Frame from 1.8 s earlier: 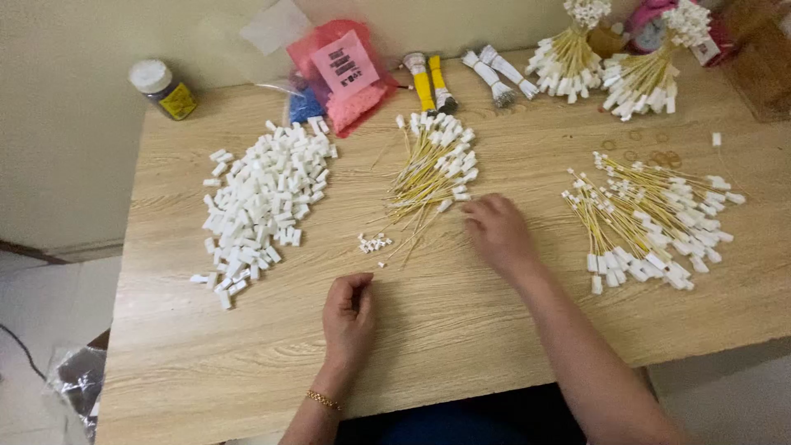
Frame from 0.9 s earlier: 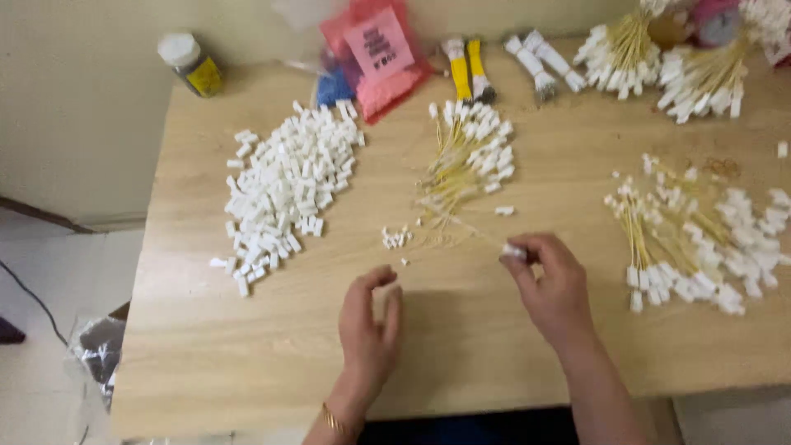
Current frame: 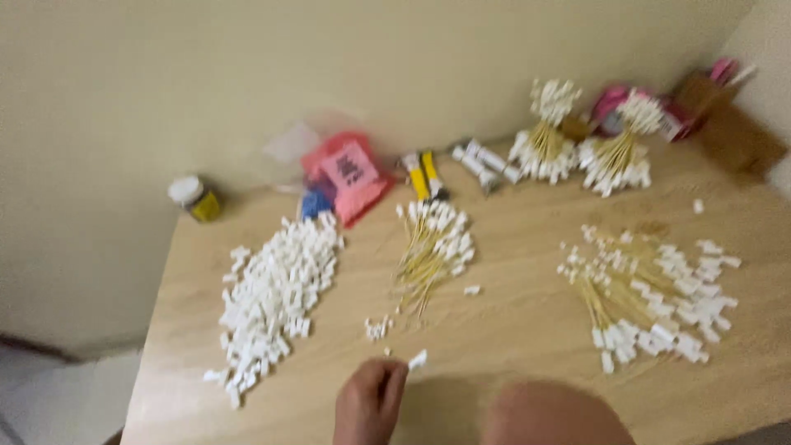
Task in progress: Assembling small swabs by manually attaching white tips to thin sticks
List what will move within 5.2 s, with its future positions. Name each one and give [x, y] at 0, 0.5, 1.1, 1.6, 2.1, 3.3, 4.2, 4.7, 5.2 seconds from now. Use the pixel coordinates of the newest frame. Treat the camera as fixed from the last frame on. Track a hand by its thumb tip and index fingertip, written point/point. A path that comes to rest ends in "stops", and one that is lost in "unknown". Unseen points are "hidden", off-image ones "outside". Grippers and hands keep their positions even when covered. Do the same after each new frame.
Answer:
yellow-white wire stick with white tip: [408, 366] [414, 360] [422, 353] [462, 350] [431, 368] [457, 364] [431, 360] hidden hidden

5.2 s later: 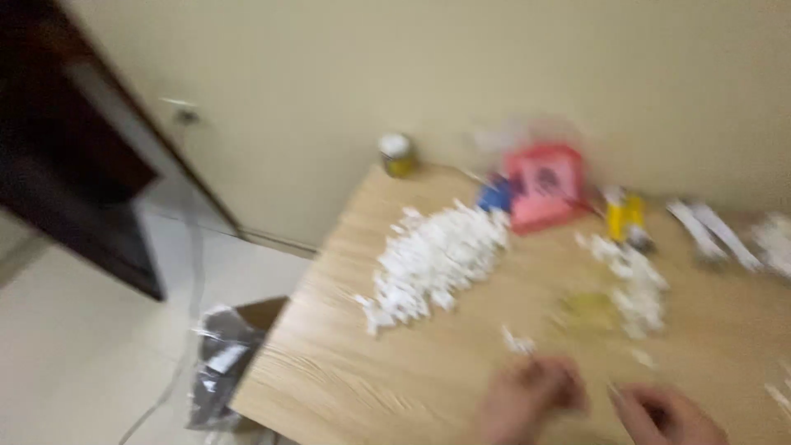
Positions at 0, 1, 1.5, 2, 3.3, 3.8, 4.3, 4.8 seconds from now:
yellow-white wire stick with white tip: hidden [661, 435] [660, 436] [659, 440] [643, 424] [645, 424] [657, 438] [618, 438]
left hand: [564, 364]/[576, 375] [580, 396]/[586, 393] [578, 396]/[584, 396] [583, 399]/[594, 402] [582, 396]/[590, 398] [583, 401]/[593, 404] [584, 403]/[594, 404] [542, 407]/[545, 406]
right hand: [617, 396]/[617, 396] [625, 420]/[628, 422] [627, 424]/[632, 425] [624, 425]/[630, 430] [624, 423]/[625, 424] [629, 418]/[632, 430] [618, 413]/[623, 429] [649, 372]/[661, 360]

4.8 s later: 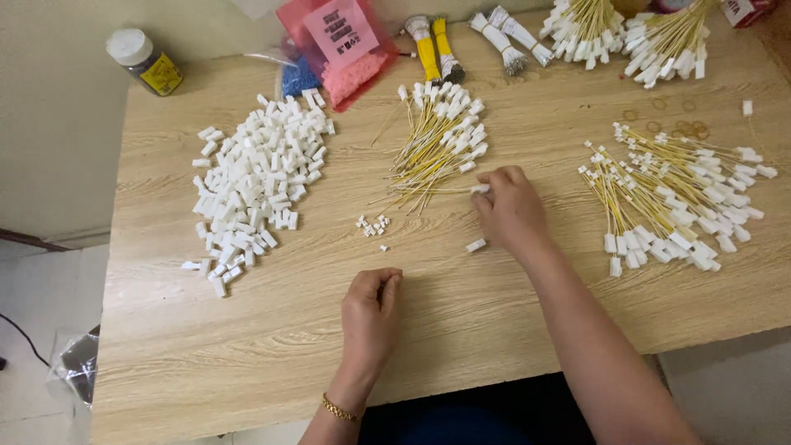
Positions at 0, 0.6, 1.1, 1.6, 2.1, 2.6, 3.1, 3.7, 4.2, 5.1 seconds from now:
yellow-white wire stick with white tip: [447, 190] [470, 255] [460, 256] [446, 282] [442, 266] [451, 267] [457, 269] [456, 270] [443, 267] [455, 267]
tiny white plastic tip: [384, 247] [384, 247] [384, 247] [384, 247] [394, 253] [404, 259] [415, 265] [423, 269] [413, 261] [419, 265]
left hand: [394, 278]/[398, 275] [469, 261]/[463, 232] [406, 265]/[412, 265] [425, 288]/[425, 288] [388, 256]/[379, 242] [397, 258]/[397, 251] [408, 271]/[412, 260] [415, 273]/[417, 263] [406, 266]/[407, 256] [412, 270]/[414, 261]
right hand: [475, 199]/[482, 184] [482, 255]/[476, 245] [513, 257]/[505, 248] [433, 282]/[433, 286] [430, 268]/[430, 270] [434, 271]/[432, 267] [434, 273]/[439, 280] [434, 272]/[442, 279] [438, 272]/[421, 271] [431, 267]/[441, 277]

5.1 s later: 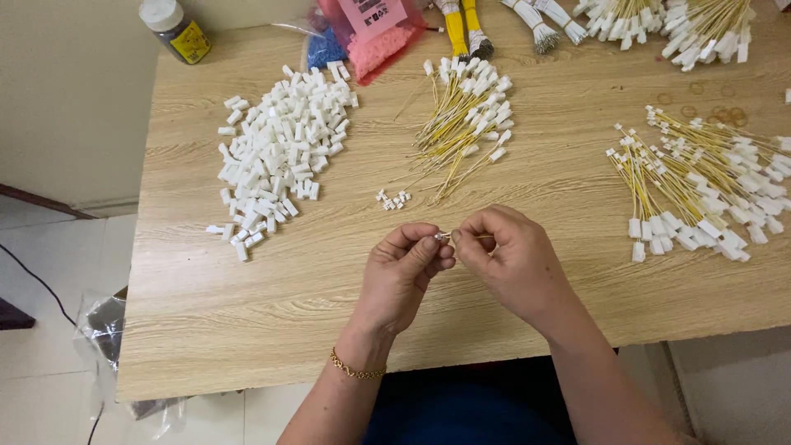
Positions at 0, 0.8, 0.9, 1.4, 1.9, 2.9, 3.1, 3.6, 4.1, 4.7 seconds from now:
yellow-white wire stick with white tip: [477, 237] [476, 239] [476, 239] [469, 236] [451, 232] stops
yellow-white wire stick with white tip: [470, 173] [470, 173] [470, 173] [470, 173] [468, 173] [486, 221] [475, 228] [465, 242] [479, 225] [487, 221]
tiny white plastic tip: [440, 236] [441, 236] [441, 236] hidden hidden hidden hidden hidden [411, 246] [411, 246]
left hand: [433, 240]/[435, 232] [433, 240]/[437, 232] [433, 240]/[437, 232] [435, 240]/[438, 233] [414, 250]/[415, 243] [442, 226]/[446, 231] [424, 233]/[429, 240] [443, 246]/[440, 254] [414, 192]/[405, 183] [409, 196]/[404, 194]
right hand: [454, 234]/[463, 245] [458, 234]/[467, 247] [458, 236]/[468, 245] [446, 233]/[455, 242] [498, 171]/[496, 154] [532, 223]/[528, 200] [519, 228]/[520, 205] [455, 244]/[452, 248] [462, 222]/[464, 223] [466, 218]/[467, 219]

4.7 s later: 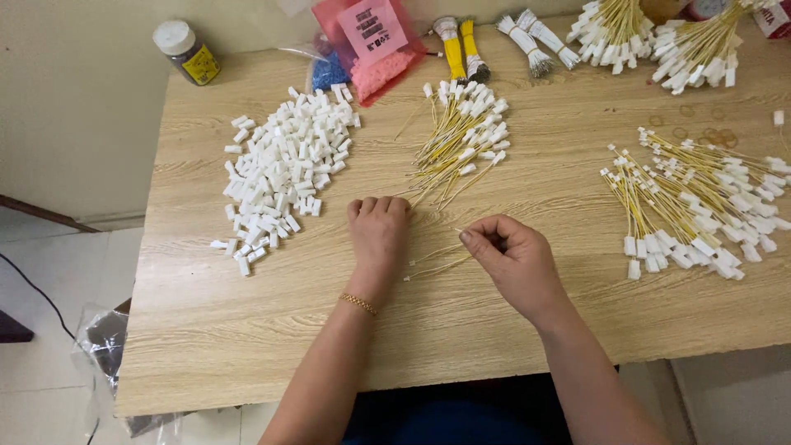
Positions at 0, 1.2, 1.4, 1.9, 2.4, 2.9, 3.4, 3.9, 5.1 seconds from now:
yellow-white wire stick with white tip: [484, 239] [473, 254] [473, 254] [487, 255] [485, 255] stops
left hand: [410, 213]/[404, 210] [435, 245]/[444, 242] [438, 250]/[447, 245] [430, 245]/[437, 234] [434, 249]/[444, 238] [438, 254]/[448, 246] [434, 248]/[442, 241] [428, 247]/[435, 239] [435, 250]/[443, 244]
right hand: [465, 235]/[466, 236] [451, 252]/[452, 252] [453, 251]/[454, 251] [465, 249]/[463, 255] [465, 254]/[465, 261] [462, 253]/[464, 262] [456, 246]/[456, 254] [458, 252]/[457, 255] [459, 252]/[472, 265]

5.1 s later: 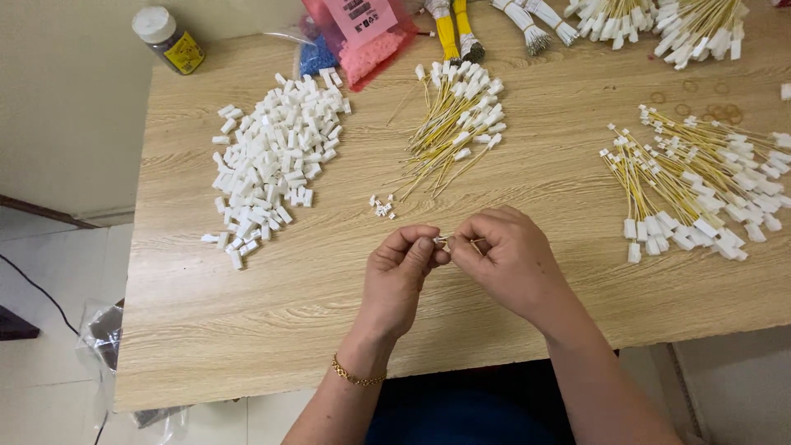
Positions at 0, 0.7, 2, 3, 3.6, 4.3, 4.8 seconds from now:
yellow-white wire stick with white tip: [472, 242] hidden hidden [452, 220] stops
yellow-white wire stick with white tip: [468, 164] [468, 164] [459, 227] [442, 247] [460, 232] [466, 235] [471, 238]
tiny white plastic tip: [438, 240] hidden hidden hidden [406, 233] hidden hidden
left hand: [427, 238]/[435, 231] [406, 240]/[411, 234] [427, 228]/[430, 223] [430, 249]/[434, 256] [397, 219]/[391, 214] [422, 234]/[425, 225] [426, 239]/[431, 226]
right hand: [450, 240]/[464, 253] [474, 184]/[474, 177] [484, 233]/[490, 200] [449, 245]/[444, 242] [448, 233]/[448, 235] [448, 236]/[444, 232] [449, 236]/[451, 241]

